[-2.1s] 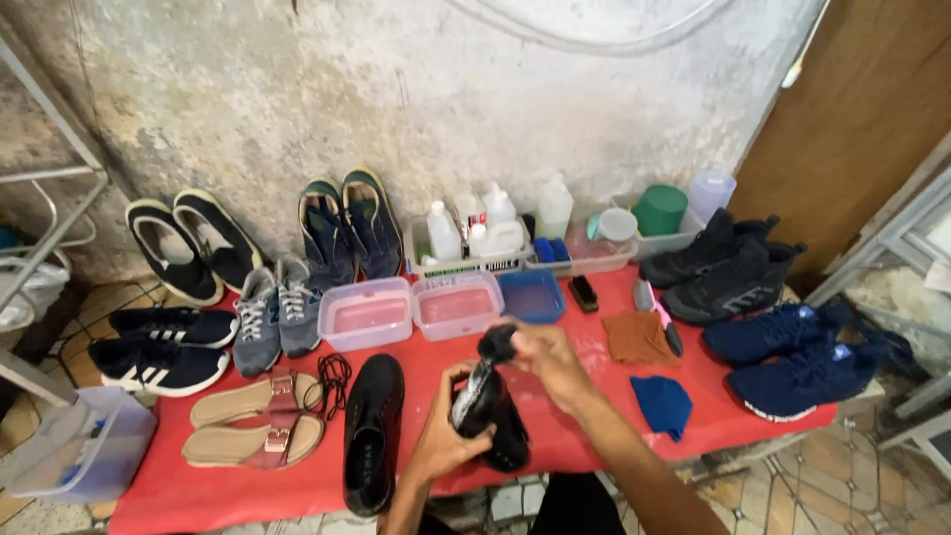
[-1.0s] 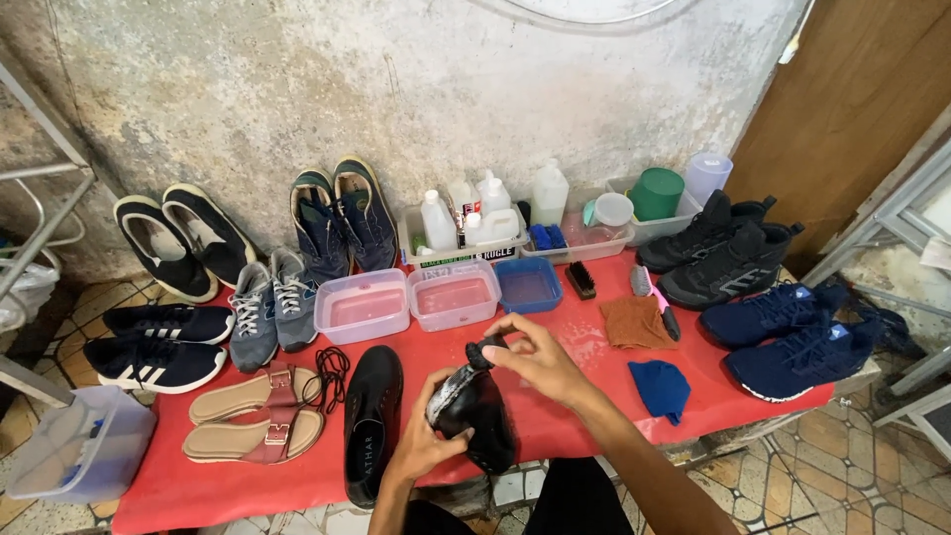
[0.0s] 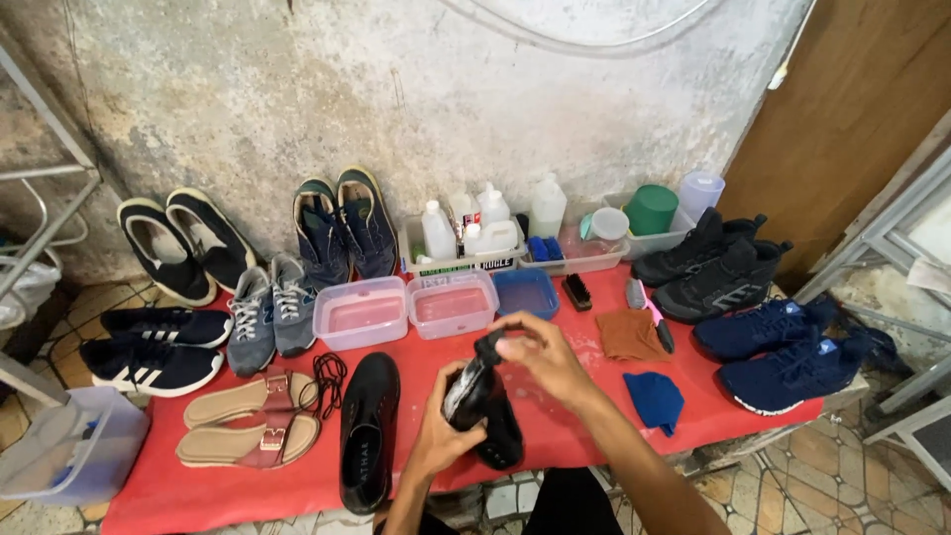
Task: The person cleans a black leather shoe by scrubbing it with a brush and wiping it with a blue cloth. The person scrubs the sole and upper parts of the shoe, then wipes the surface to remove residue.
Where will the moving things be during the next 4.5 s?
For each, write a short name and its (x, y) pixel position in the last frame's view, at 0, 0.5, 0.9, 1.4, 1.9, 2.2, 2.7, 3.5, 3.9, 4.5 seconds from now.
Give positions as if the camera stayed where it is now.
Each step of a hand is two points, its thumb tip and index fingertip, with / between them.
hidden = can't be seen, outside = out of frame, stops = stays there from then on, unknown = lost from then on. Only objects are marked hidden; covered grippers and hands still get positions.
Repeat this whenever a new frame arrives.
black shoe brush: (492, 345) (500, 338) (491, 340) (495, 341) (496, 339) (496, 338) (499, 332) (485, 392) (500, 354) (492, 376)
left hand: (487, 421)/(472, 368) (488, 419)/(471, 364) (489, 419)/(475, 363) (489, 419)/(473, 364) (491, 418)/(478, 364) (488, 419)/(472, 363) (493, 413)/(474, 360) (504, 416)/(469, 330) (503, 408)/(482, 332) (512, 417)/(482, 328)
right hand: (500, 346)/(489, 334) (492, 340)/(496, 332) (494, 336)/(488, 327) (498, 339)/(492, 333) (490, 345)/(489, 334) (484, 353)/(487, 330) (484, 360)/(491, 320) (468, 424)/(468, 386) (485, 390)/(490, 348) (479, 406)/(473, 373)

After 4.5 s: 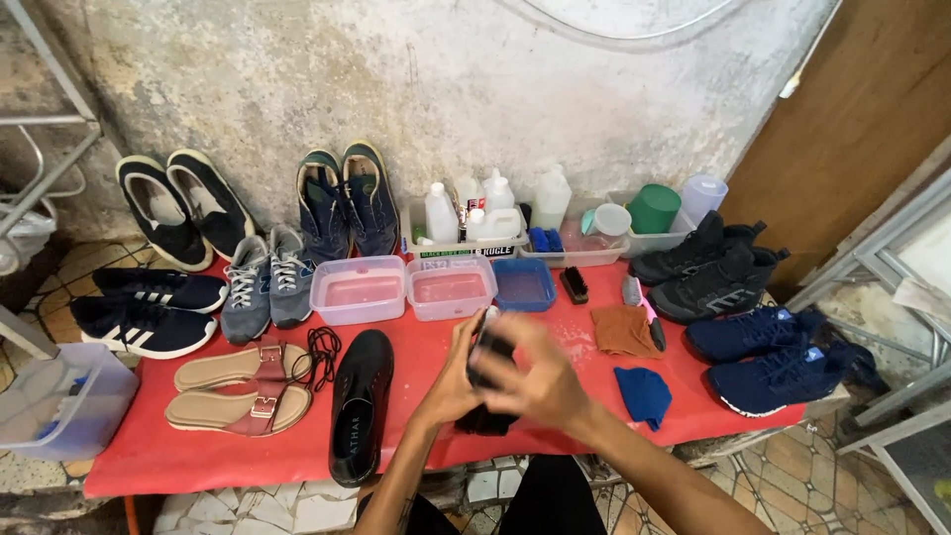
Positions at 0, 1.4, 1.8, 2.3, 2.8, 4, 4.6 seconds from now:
black leather shoe: (487, 386) (481, 379) (484, 378) (482, 386) (484, 394) (472, 403) (472, 402)
black shoe brush: (492, 357) (494, 374) (494, 367) (489, 384) (489, 363) (493, 344) (493, 343)
left hand: (507, 399)/(484, 310) (497, 378)/(470, 313) (497, 384)/(472, 312) (497, 408)/(485, 322) (489, 406)/(488, 332) (480, 409)/(469, 359) (471, 413)/(466, 364)
right hand: (476, 385)/(473, 352) (470, 391)/(479, 358) (479, 395)/(479, 362) (475, 418)/(473, 378) (474, 397)/(484, 346) (496, 351)/(492, 330) (494, 346)/(490, 331)

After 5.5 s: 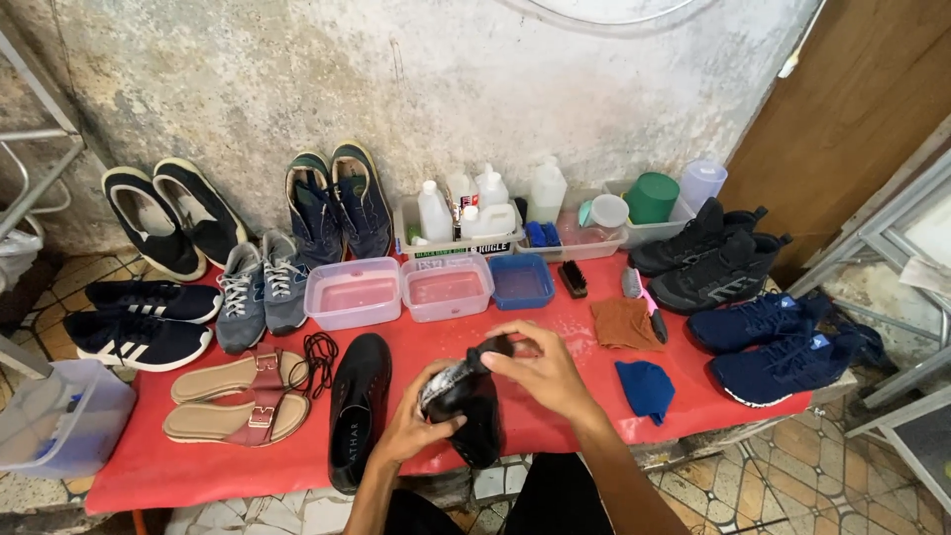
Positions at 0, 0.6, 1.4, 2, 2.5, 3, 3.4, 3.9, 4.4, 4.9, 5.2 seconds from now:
black leather shoe: (467, 410) (466, 411) (473, 402) (475, 399) (480, 403) (483, 403) (485, 395) (487, 404) (489, 405) (494, 394) (491, 393)
black shoe brush: (490, 352) (500, 348) (507, 342) (499, 344) (501, 343) (491, 359) (505, 331) (492, 381) (493, 387) (528, 333) (512, 338)
left hand: (465, 420)/(459, 368) (469, 421)/(464, 369) (477, 412)/(467, 363) (479, 407)/(468, 358) (487, 407)/(477, 360) (489, 409)/(469, 339) (499, 398)/(470, 328) (505, 419)/(480, 324) (507, 407)/(475, 317) stops
right hand: (486, 359)/(485, 341) (484, 358)/(491, 340) (493, 341)/(497, 336) (495, 337)/(496, 338) (499, 349)/(496, 327) (475, 395)/(481, 345) (487, 357)/(494, 318) (473, 420)/(473, 375) (475, 422)/(472, 383) (515, 363)/(528, 319) (510, 360)/(511, 322)

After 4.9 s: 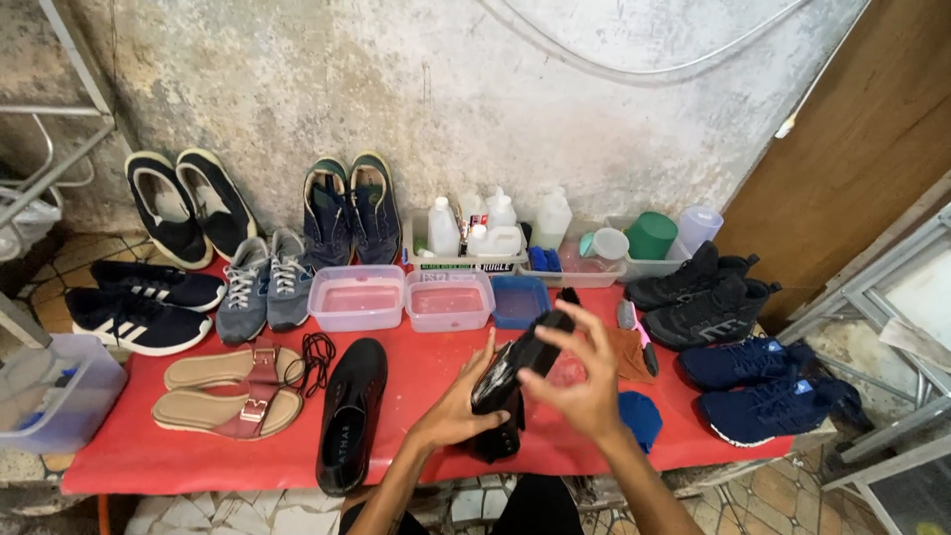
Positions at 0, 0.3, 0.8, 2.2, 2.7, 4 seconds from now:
black leather shoe: (498, 404) (494, 402) (489, 397) (491, 389) (483, 385) (483, 393)
black shoe brush: (539, 345) (524, 349) (497, 392) (497, 403) (495, 393) (511, 365)
left hand: (514, 415)/(491, 334) (512, 417)/(491, 330) (513, 412)/(487, 328) (498, 396)/(476, 331) (495, 401)/(467, 328) (501, 424)/(478, 337)
right hand: (525, 372)/(541, 331) (520, 369)/(523, 333) (480, 425)/(481, 390) (481, 440)/(474, 409) (484, 418)/(482, 393) (496, 389)/(505, 345)

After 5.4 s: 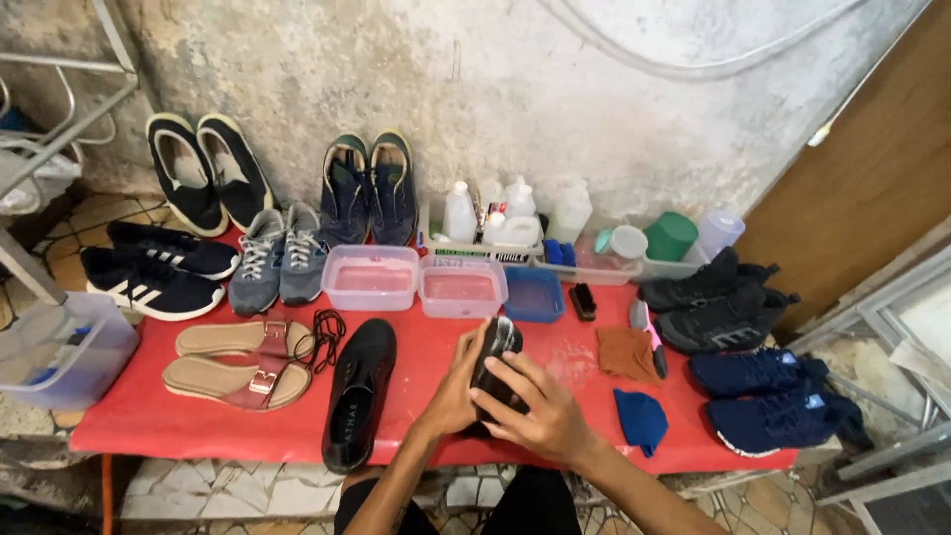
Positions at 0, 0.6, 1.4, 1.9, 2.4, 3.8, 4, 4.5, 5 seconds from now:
black shoe brush: (505, 383) (502, 389) (502, 393) (531, 343) (533, 321) (499, 391) (514, 368) stops
left hand: (504, 392)/(487, 318) (497, 385)/(481, 320) (499, 387)/(479, 320) (519, 406)/(490, 324) (515, 414)/(498, 333) (490, 384)/(481, 320) (514, 395)/(483, 320) (511, 398)/(490, 322) (508, 414)/(494, 333)
right hand: (480, 413)/(475, 392) (486, 430)/(475, 402) (478, 416)/(482, 377) (506, 370)/(521, 329) (539, 317)/(530, 303) (478, 428)/(473, 403) (489, 393)/(503, 364) (491, 392)/(498, 378) (503, 397)/(513, 354)

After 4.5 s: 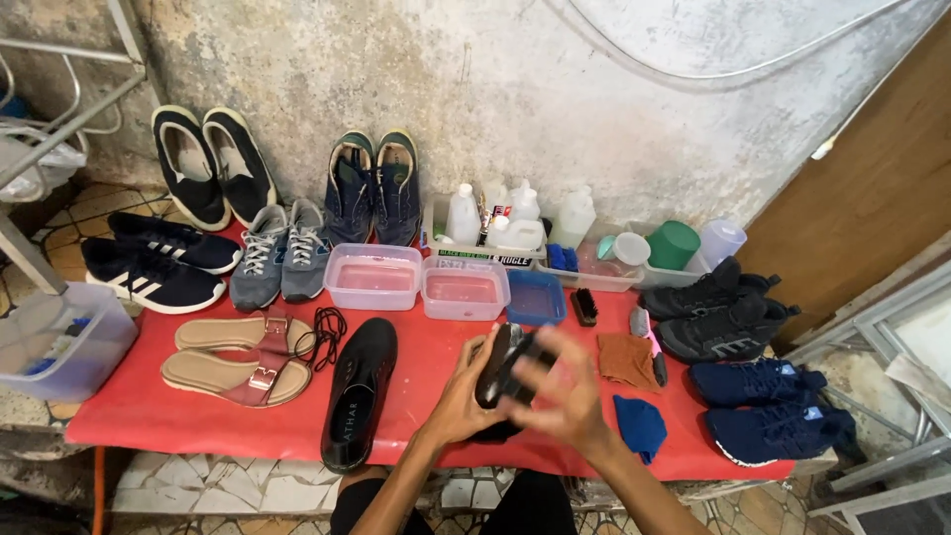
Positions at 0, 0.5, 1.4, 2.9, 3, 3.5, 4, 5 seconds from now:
black leather shoe: (498, 382) (496, 390) (497, 386) (496, 387) (498, 385) (500, 382) (498, 385) (483, 409)
black shoe brush: (528, 370) (529, 372) (511, 378) (521, 377) (513, 392) (534, 371) (529, 381) (535, 364)
left hand: (518, 402)/(497, 324) (515, 417)/(501, 335) (512, 409)/(496, 325) (515, 406)/(496, 328) (514, 405)/(498, 327) (524, 403)/(492, 327) (515, 412)/(497, 332) (484, 409)/(469, 368)
right hand: (498, 394)/(507, 381) (510, 400)/(523, 357) (484, 402)/(496, 372) (492, 401)/(512, 366) (486, 406)/(497, 377) (505, 392)/(520, 364) (502, 407)/(521, 370) (548, 364)/(535, 343)

